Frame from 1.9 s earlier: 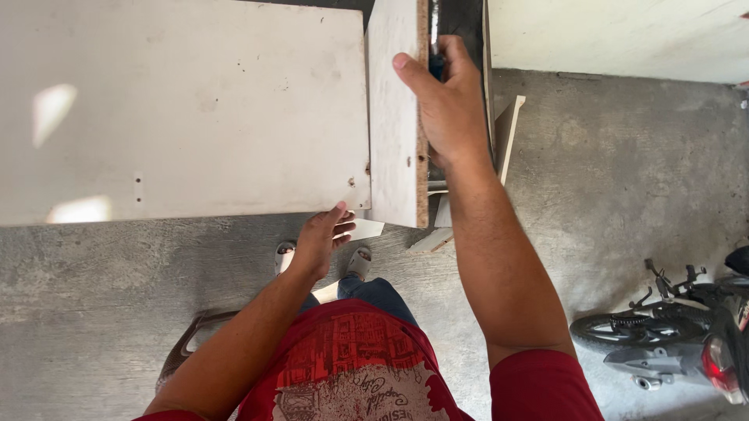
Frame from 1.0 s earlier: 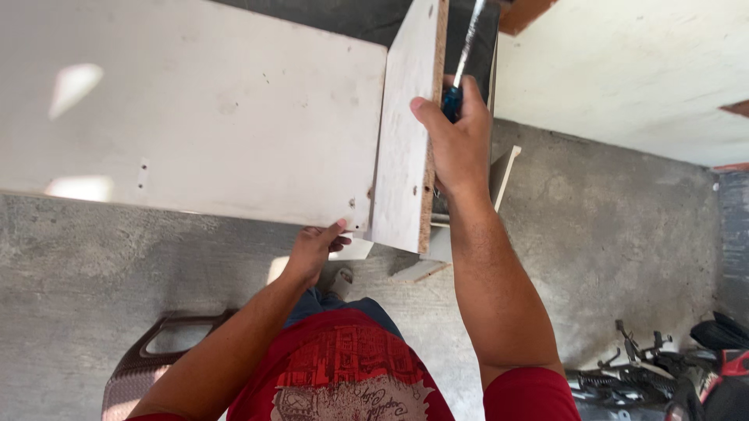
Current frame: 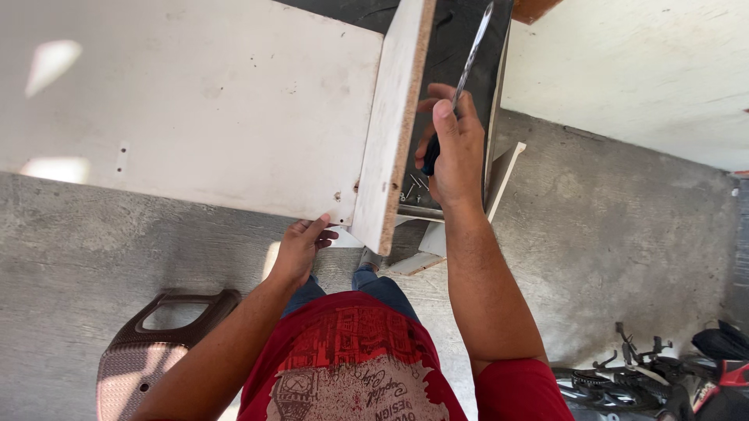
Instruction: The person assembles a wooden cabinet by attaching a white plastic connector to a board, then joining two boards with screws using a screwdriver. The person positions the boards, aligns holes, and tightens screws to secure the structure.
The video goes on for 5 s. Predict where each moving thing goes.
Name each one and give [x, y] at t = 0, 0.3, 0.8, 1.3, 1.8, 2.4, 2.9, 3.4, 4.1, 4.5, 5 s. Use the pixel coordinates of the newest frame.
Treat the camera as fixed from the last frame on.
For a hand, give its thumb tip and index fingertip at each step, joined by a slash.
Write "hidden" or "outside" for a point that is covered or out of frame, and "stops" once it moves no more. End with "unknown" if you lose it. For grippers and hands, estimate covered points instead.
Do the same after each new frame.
small white chipboard panel: [392, 123] [392, 123] [392, 123] [392, 123] [392, 123] [384, 115] [355, 108] [402, 125] [418, 128] [419, 133] [418, 137]
blue-handled screwdriver: [455, 103] [440, 159] [415, 204] [407, 187] [427, 184] [469, 180] [468, 143] [465, 124] [420, 107] [423, 110] [431, 105]
right hand: [441, 109]/[428, 98] [421, 173]/[422, 178] [406, 213]/[410, 216] [398, 200]/[402, 202] [399, 193]/[397, 194] [425, 175]/[429, 176] [409, 159]/[431, 126] [418, 143]/[433, 124] [391, 141]/[415, 80] [400, 145]/[414, 80] [408, 142]/[419, 83]

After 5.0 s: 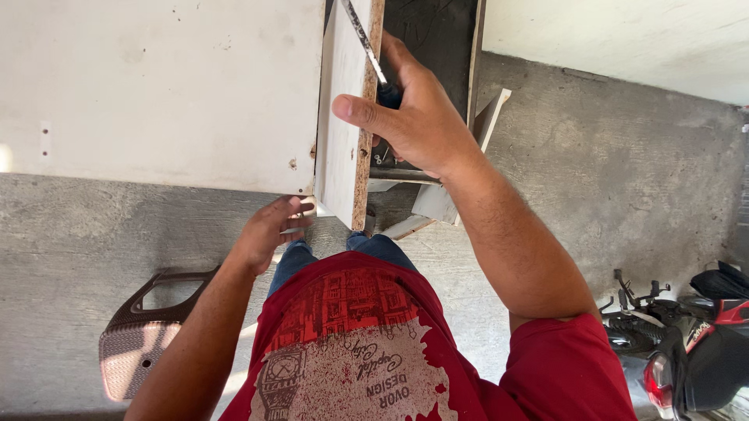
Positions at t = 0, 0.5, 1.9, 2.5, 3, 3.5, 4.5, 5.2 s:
small white chipboard panel: [349, 105] [344, 107] [339, 102] [351, 99] [358, 101] [354, 98] [351, 85] [351, 91]
blue-handled screwdriver: [374, 63] [378, 66] [410, 71] [416, 154] [399, 143] [372, 147] [430, 114] [407, 143]
left hand: [293, 202]/[304, 201] [324, 225]/[299, 166] [355, 220]/[339, 107] [358, 218]/[334, 111] [356, 215]/[336, 117] [358, 213]/[331, 124] [358, 221]/[326, 143] [351, 214]/[317, 150]
right hand: [343, 111]/[365, 35] [344, 108]/[366, 40] [384, 79]/[384, 37] [406, 165]/[406, 167] [390, 159]/[396, 158] [368, 156]/[376, 157] [414, 131]/[416, 135] [382, 152]/[380, 148]

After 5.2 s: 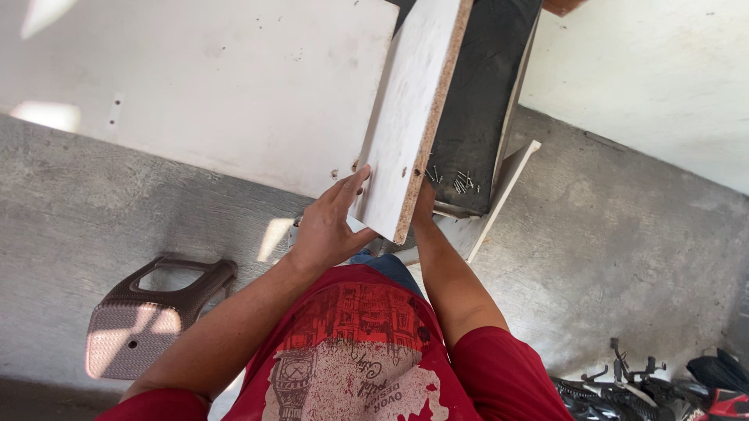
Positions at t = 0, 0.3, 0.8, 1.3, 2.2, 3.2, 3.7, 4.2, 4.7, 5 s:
small white chipboard panel: [413, 117] [413, 118] [402, 124] [381, 118] [375, 114] [417, 101] [407, 110] [393, 112] [375, 113] [387, 108]
blue-handled screwdriver: [432, 171] [421, 180] [458, 170] [473, 164] [467, 158] [449, 175] [412, 196] [417, 180] [416, 170] [412, 168]
left hand: [382, 228]/[364, 163] [379, 227]/[369, 167] [374, 223]/[365, 183] [369, 212]/[354, 199] [358, 212]/[341, 209] [365, 218]/[348, 211] stops
right hand: [408, 175]/[405, 172] [409, 179]/[416, 180] [447, 183]/[450, 184] [460, 174]/[463, 175] [461, 173]/[469, 175] [439, 172]/[438, 171] [388, 199]/[386, 197] [386, 194]/[387, 189] [386, 177]/[387, 174] [385, 176]/[384, 177]

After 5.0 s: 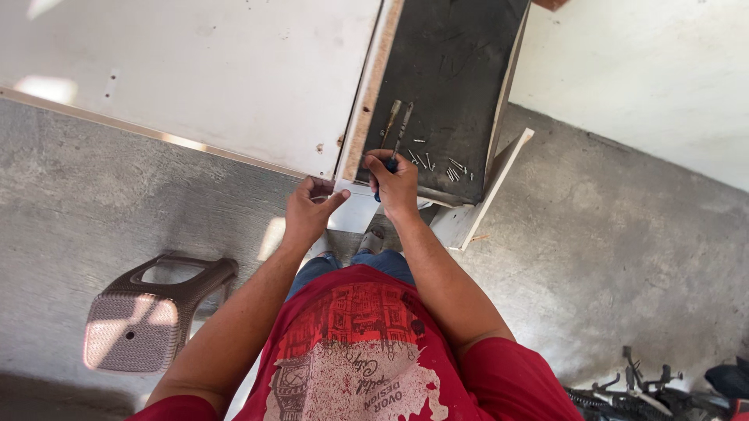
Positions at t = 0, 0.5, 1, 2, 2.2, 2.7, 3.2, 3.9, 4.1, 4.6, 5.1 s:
small white chipboard panel: [370, 89] [386, 82] [398, 70] [396, 71] [396, 69] [371, 76] [358, 83] [356, 92] [356, 98] [351, 114] [347, 107]
blue-handled screwdriver: [396, 150] [394, 147] [385, 194] [389, 197] [387, 191] [406, 177] [413, 178] [416, 176] [414, 176] [420, 174] [408, 170]
left hand: [347, 193]/[333, 190] [348, 194]/[333, 189] [351, 197]/[334, 190] [361, 203]/[331, 168] [357, 188]/[346, 148] [346, 178]/[342, 151] [347, 177]/[340, 155] [349, 183]/[342, 170] [352, 182]/[345, 169] [355, 179]/[347, 158] [340, 178]/[335, 159]
right hand: [368, 157]/[367, 158] [373, 153]/[372, 158] [388, 158]/[385, 159] [385, 161]/[380, 165] [378, 160]/[374, 170] [405, 190]/[411, 175] [423, 189]/[431, 180] [429, 187]/[433, 180] [430, 189]/[434, 180] [437, 188]/[442, 175] [451, 175]/[444, 179]

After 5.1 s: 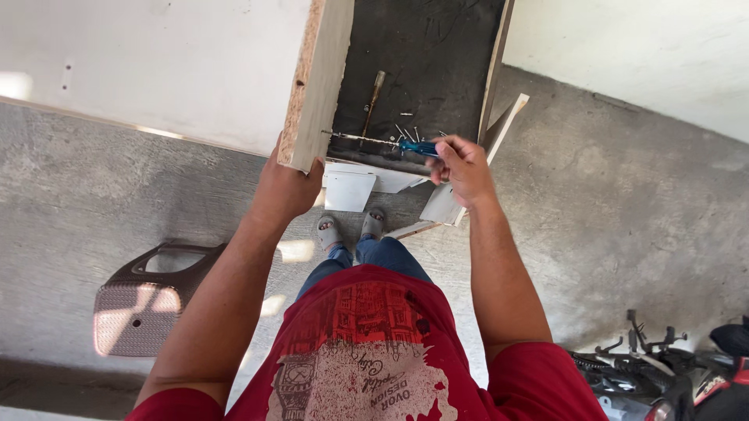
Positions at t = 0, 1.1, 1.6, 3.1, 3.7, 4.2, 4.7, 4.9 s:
small white chipboard panel: [317, 82] [321, 67] [326, 66] [348, 23] [358, 30] [356, 23] stops
blue-handled screwdriver: [393, 144] [395, 152] [384, 154] [405, 132] [431, 119] [408, 30] [404, 24] [401, 20]
silver screw: [330, 132] [331, 138] [331, 137] [333, 158] stops
silver screw: hidden hidden hidden hidden [411, 121] [374, 11] [369, 6] [368, 4]
left hand: [319, 160]/[312, 139] [318, 165]/[310, 143] [320, 166]/[310, 137] [337, 169]/[312, 109] [339, 183]/[319, 115] stops
right hand: [438, 146]/[432, 151] [431, 148]/[423, 147] [398, 165]/[401, 154] [401, 144]/[405, 149] [411, 119]/[412, 122] [380, 23]/[379, 20] [377, 16]/[375, 16] [376, 15]/[372, 15]

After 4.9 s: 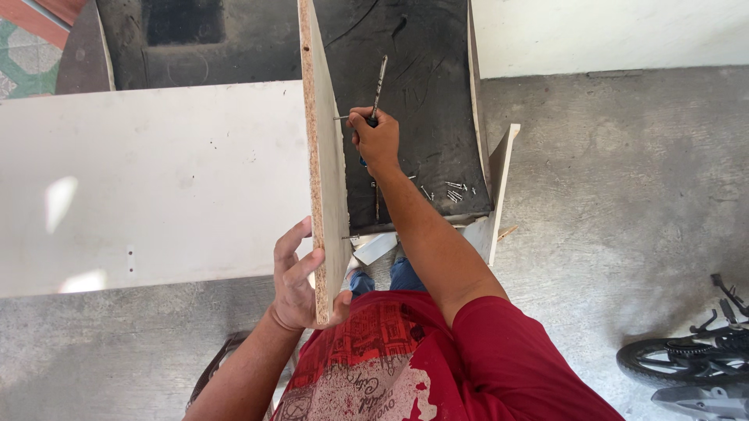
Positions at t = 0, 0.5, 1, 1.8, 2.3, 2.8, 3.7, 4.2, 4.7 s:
small white chipboard panel: [326, 164] [327, 171] [329, 176] [343, 178] [362, 170] [358, 168] [333, 167] [338, 176] [336, 175]
blue-handled screwdriver: [374, 111] [369, 119] [372, 127] [375, 127] [381, 110] [387, 93] [409, 189] [377, 218] [379, 218]
left hand: [351, 290]/[320, 252] [348, 297]/[321, 259] [349, 307]/[322, 270] [347, 312]/[322, 279] [350, 331]/[335, 275] [350, 320]/[331, 270] [357, 280]/[323, 226] [336, 294]/[328, 291] [363, 261]/[353, 253]
right hand: [352, 115]/[349, 115] [350, 127]/[350, 125] [350, 128]/[350, 137] [354, 130]/[353, 139] [372, 131]/[366, 131] [365, 133]/[360, 133] [412, 201]/[416, 198] [366, 234]/[366, 234] [366, 230]/[365, 230]

